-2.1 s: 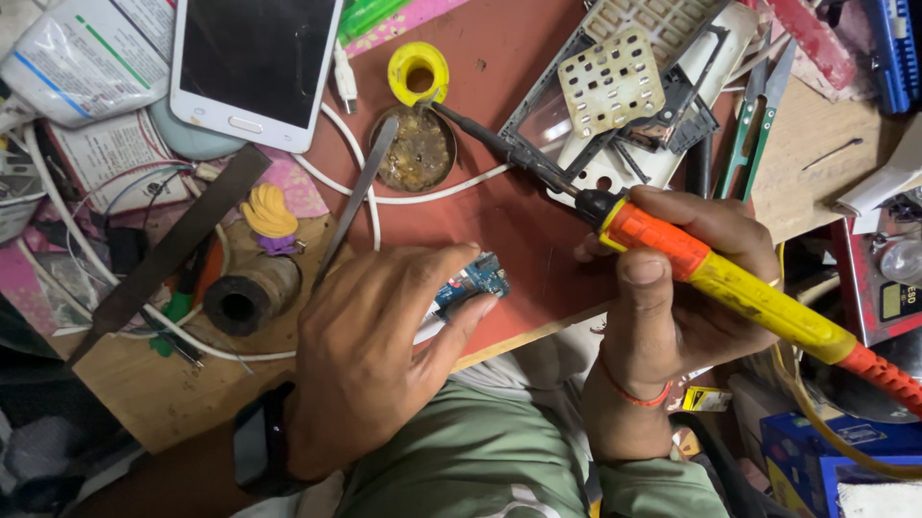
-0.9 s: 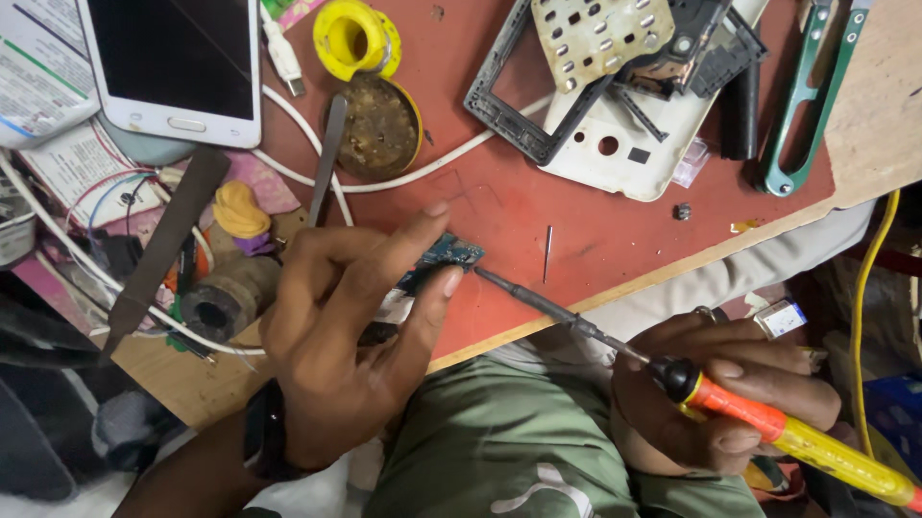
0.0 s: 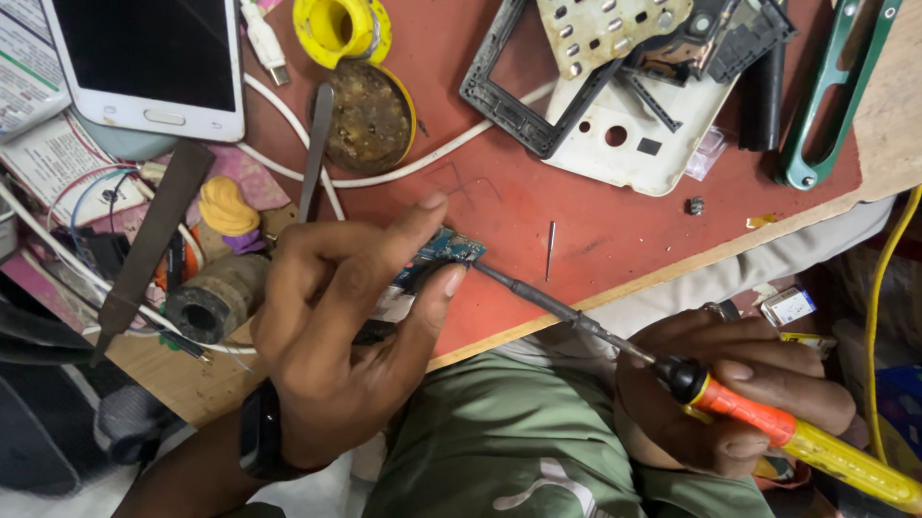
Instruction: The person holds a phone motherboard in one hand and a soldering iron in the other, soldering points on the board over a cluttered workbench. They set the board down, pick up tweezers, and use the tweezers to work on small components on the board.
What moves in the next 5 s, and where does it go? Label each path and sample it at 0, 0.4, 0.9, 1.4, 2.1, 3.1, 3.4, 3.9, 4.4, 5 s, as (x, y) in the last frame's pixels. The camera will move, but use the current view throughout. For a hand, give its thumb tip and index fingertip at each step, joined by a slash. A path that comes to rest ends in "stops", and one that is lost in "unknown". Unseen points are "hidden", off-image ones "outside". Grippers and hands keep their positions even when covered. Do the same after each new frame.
orange and yellow soldering iron: (723, 400) (720, 400) (674, 444) (659, 451) (717, 385) (692, 409) (656, 449) (628, 444) (622, 442) (663, 454)
left hand: (449, 271)/(425, 206) (450, 271)/(426, 208) (448, 264)/(431, 213) (455, 257)/(431, 206) (452, 264)/(435, 213) (456, 269)/(440, 220) (451, 265)/(434, 220) (445, 264)/(430, 219) (446, 265)/(432, 220) (445, 268)/(427, 213)
right hand: (733, 390)/(725, 366) (743, 384)/(744, 355) (653, 436)/(709, 414) (640, 438)/(686, 424) (711, 359)/(639, 370) (689, 393)/(652, 380) (631, 434)/(668, 410) (613, 467)/(646, 416) (590, 452)/(634, 423) (638, 450)/(689, 425)

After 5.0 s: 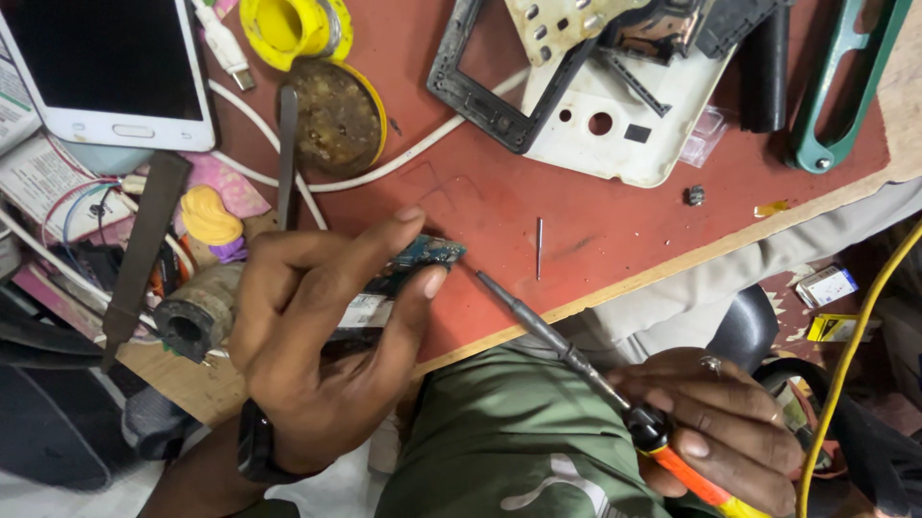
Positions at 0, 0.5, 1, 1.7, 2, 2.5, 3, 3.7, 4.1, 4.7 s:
orange and yellow soldering iron: (671, 460) (734, 416) (663, 267) (623, 185) (618, 180) (612, 182) (817, 377) (731, 434) (726, 434) (839, 446)
blue phone motherboard: (392, 279) (391, 283) (365, 289) (363, 275) (364, 274) (365, 276) (374, 274) (384, 270) (382, 273) (389, 278)
left hand: (425, 271)/(395, 216) (431, 273)/(402, 219) (418, 280)/(379, 219) (416, 268)/(370, 203) (417, 267)/(372, 202) (419, 268)/(376, 206) (420, 268)/(384, 208) (427, 264)/(390, 204) (431, 259)/(392, 197) (445, 269)/(385, 220)
right hand: (645, 454)/(699, 430) (726, 408)/(771, 386) (644, 289)/(711, 242) (602, 218)/(687, 156) (594, 224)/(680, 159) (592, 229)/(686, 166) (806, 334)/(789, 291) (732, 443)/(760, 406) (708, 442)/(746, 399) (859, 462)/(875, 416)

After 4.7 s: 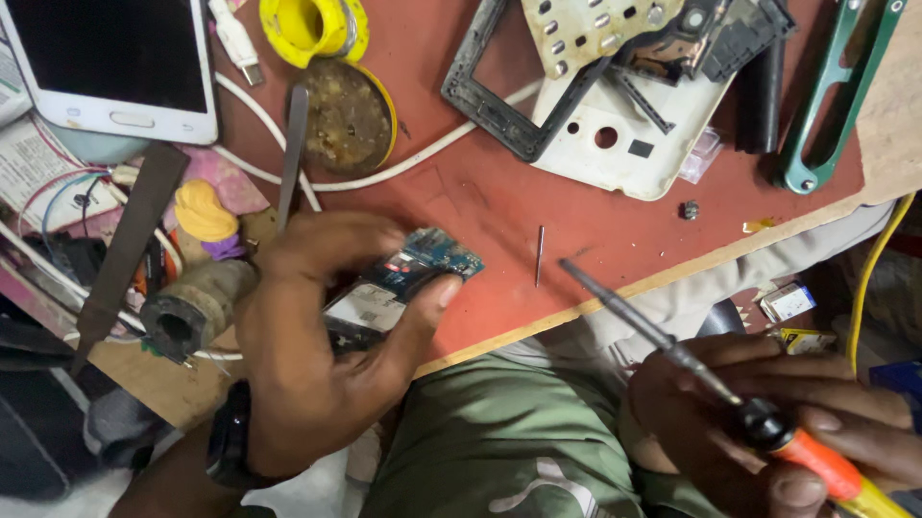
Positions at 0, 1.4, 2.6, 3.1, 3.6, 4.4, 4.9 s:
blue phone motherboard: (393, 285) (442, 317) (428, 331) (396, 336) (396, 369) (388, 426) (368, 450)
left hand: (447, 277)/(392, 227) (404, 359)/(432, 299) (421, 313)/(411, 283) (419, 352)/(426, 320) (424, 384)/(397, 325) (389, 463)/(352, 436) (374, 473)/(330, 457)
right hand: (824, 466)/(837, 424) outside outside unknown

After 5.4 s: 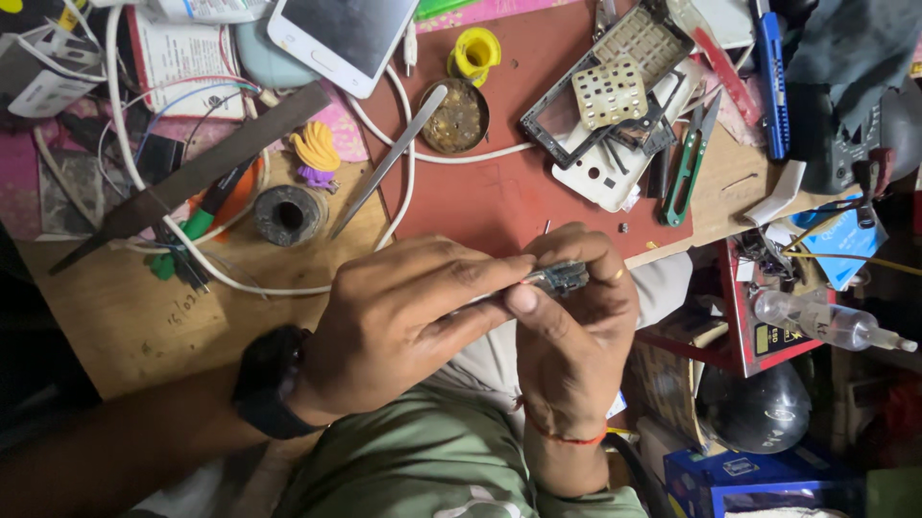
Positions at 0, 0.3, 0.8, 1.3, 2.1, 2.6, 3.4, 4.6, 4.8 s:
blue phone motherboard: (504, 289) (507, 284) (509, 296) (467, 236) (470, 215) (474, 215) (472, 212) (486, 202) (494, 206)
thin metal pin: (546, 227) (546, 227) (546, 227) (546, 227) hidden hidden (506, 211) (503, 199) (538, 196)
left hand: (505, 310)/(522, 256) (502, 308)/(517, 251) (511, 313)/(524, 265) (480, 247)/(477, 218) (490, 237)/(483, 183) (493, 234)/(490, 187) (482, 229)/(487, 181) (482, 212)/(494, 173) (488, 209)/(504, 179)
right hand: (519, 293)/(548, 270) (527, 284)/(545, 275) (534, 298)/(561, 276) (590, 260)/(602, 242) (546, 243)/(561, 217) (548, 246)/(560, 213) (529, 234)/(555, 244) (527, 205)/(555, 207) (559, 207)/(588, 213)

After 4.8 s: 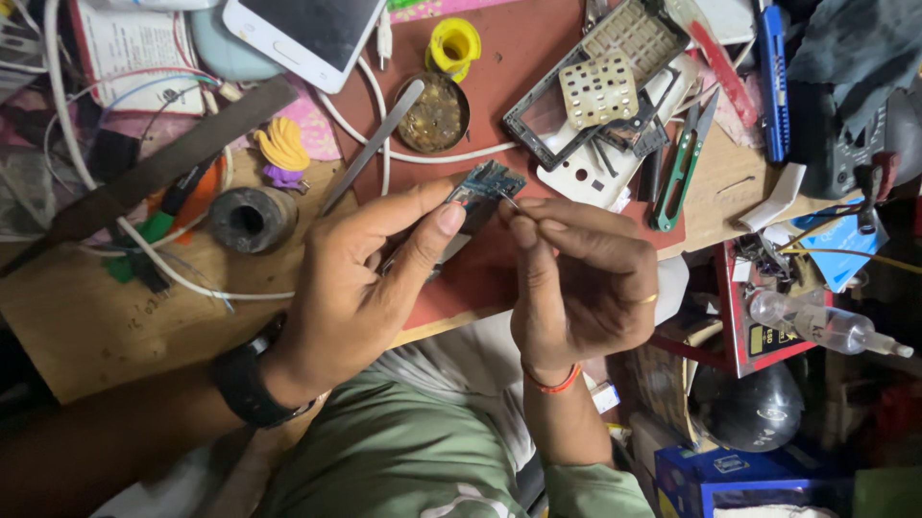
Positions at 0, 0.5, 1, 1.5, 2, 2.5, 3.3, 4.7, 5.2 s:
blue phone motherboard: (458, 216) (459, 226) (471, 261) (455, 269) (482, 246) (465, 239) (464, 232) (484, 260) (521, 292)
thin metal pin: (511, 203) (505, 205) (523, 210) (509, 213) (536, 240) (485, 235) hidden (538, 231) (595, 276)
left hand: (450, 220)/(471, 186) (449, 219)/(474, 183) (465, 253)/(472, 228) (444, 260)/(450, 234) (469, 254)/(492, 211) (467, 257)/(487, 209) (463, 247)/(483, 200) (476, 247)/(493, 212) (553, 204)/(581, 174)
right hand: (528, 218)/(559, 226) (523, 225)/(549, 232) (536, 223)/(577, 225) (524, 229)/(564, 236) (530, 247)/(571, 266) (494, 249)/(530, 266) (488, 243)/(518, 261) (552, 249)/(582, 250) (607, 296)/(623, 303)

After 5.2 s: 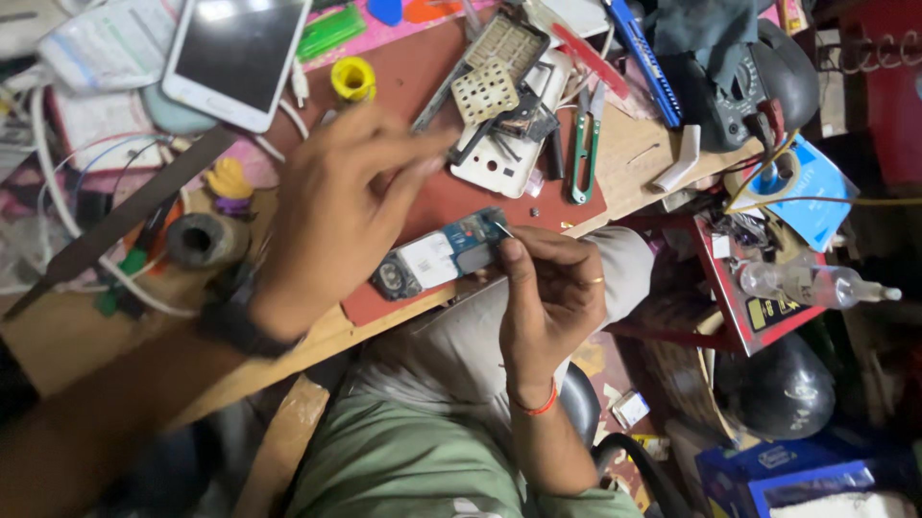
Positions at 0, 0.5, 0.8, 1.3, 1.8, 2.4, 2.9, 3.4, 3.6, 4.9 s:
blue phone motherboard: (439, 255) (427, 302) (412, 277) (401, 238) (403, 236) (404, 236) (406, 234) (405, 232) (406, 237) (399, 248)
thin metal pin: (503, 230) (482, 294) (479, 286) (495, 257) (493, 252) (489, 255) (489, 259) (475, 268) (483, 262) (561, 184)
left hand: (429, 162)/(445, 132) (454, 302)/(457, 225) (422, 308)/(442, 229) (405, 273)/(406, 197) (411, 274)/(409, 196) (412, 274)/(413, 197) (413, 269)/(412, 196) (416, 265)/(411, 194) (416, 266)/(408, 199) (409, 272)/(410, 215)
right hand: (516, 245)/(531, 249) (497, 308)/(508, 310) (498, 292)/(510, 294) (505, 263)/(527, 261) (495, 254)/(518, 255) (491, 258)/(511, 259) (492, 263)/(511, 263) (481, 271)/(502, 269) (488, 266)/(507, 267) (562, 196)/(584, 192)

